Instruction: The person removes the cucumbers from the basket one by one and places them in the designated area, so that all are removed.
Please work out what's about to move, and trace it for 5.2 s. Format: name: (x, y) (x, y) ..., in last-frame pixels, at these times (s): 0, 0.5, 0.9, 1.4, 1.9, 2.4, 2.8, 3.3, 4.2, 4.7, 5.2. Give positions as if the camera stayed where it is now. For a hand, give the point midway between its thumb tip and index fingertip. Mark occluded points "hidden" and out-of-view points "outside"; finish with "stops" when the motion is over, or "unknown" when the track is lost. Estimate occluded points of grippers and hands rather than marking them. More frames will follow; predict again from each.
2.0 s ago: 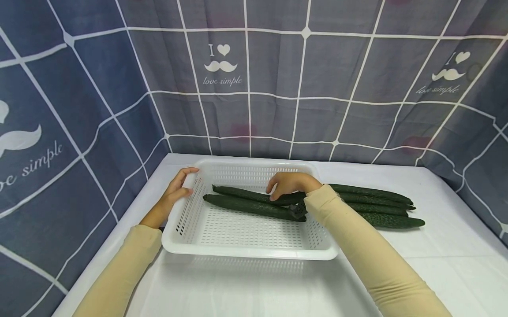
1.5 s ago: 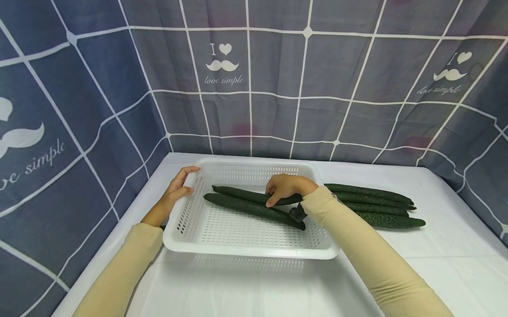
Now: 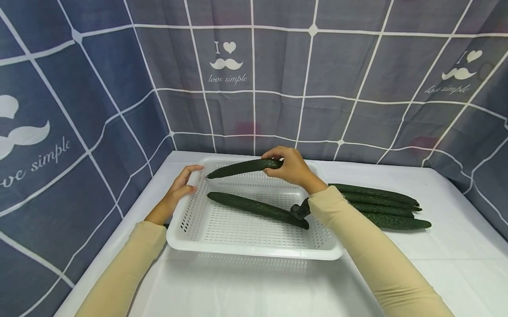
slender curved dark green cucumber: (252, 166) (254, 161) (261, 161) (271, 164) (284, 171) (304, 179) (315, 183) (331, 191) (361, 206) (381, 207) (399, 207)
right hand: (262, 165) (268, 161) (277, 161) (290, 164) (306, 173) (326, 182) (338, 186) (352, 194) (386, 208) (409, 209) (430, 211)

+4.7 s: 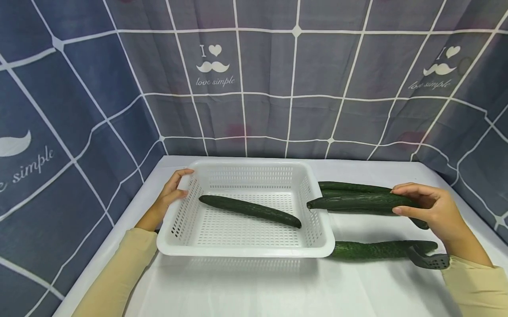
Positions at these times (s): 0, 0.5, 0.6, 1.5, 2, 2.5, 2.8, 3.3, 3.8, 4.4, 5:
slender curved dark green cucumber: (368, 203) (386, 201) (387, 202) (373, 210) (373, 214) (369, 216) stops
thick bumpy green cucumber: (380, 250) (380, 250) (380, 250) (380, 250) (380, 250) (380, 250) (380, 250) (380, 249) (374, 245) (371, 227) (371, 227)
right hand: (396, 203) (417, 204) (415, 205) (384, 212) (379, 217) (382, 215) (384, 220) (391, 244) (384, 247) (373, 231) (373, 232)

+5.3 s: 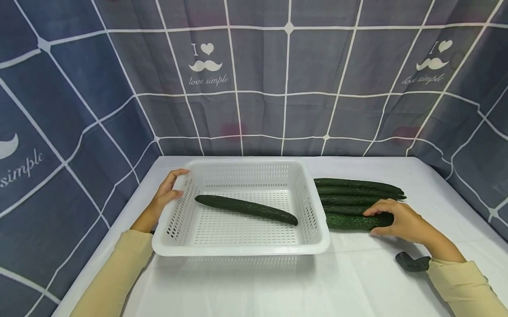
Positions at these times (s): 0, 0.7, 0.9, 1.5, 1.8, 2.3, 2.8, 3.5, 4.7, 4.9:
thick bumpy green cucumber: (366, 223) (361, 233) stops
right hand: (369, 228) (365, 215) (357, 210) (340, 202) (330, 197) (313, 191) (292, 179) (260, 178) (244, 207) (244, 209)

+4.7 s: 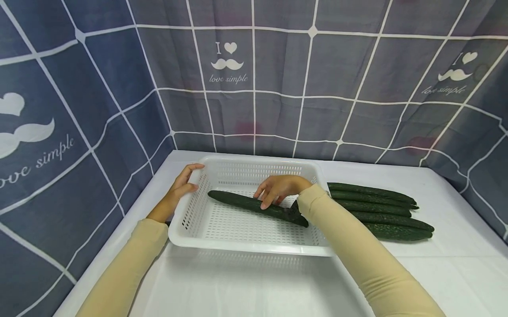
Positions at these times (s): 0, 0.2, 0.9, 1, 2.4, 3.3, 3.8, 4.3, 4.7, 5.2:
straight dark green cucumber: (258, 206) (258, 206) (259, 200) (260, 197) (265, 185) (306, 191) (336, 201) (364, 210) (391, 222) (389, 234)
right hand: (256, 205) (256, 207) (259, 204) (260, 201) (278, 188) (322, 195) (351, 205) (378, 212) (408, 223) (410, 238)

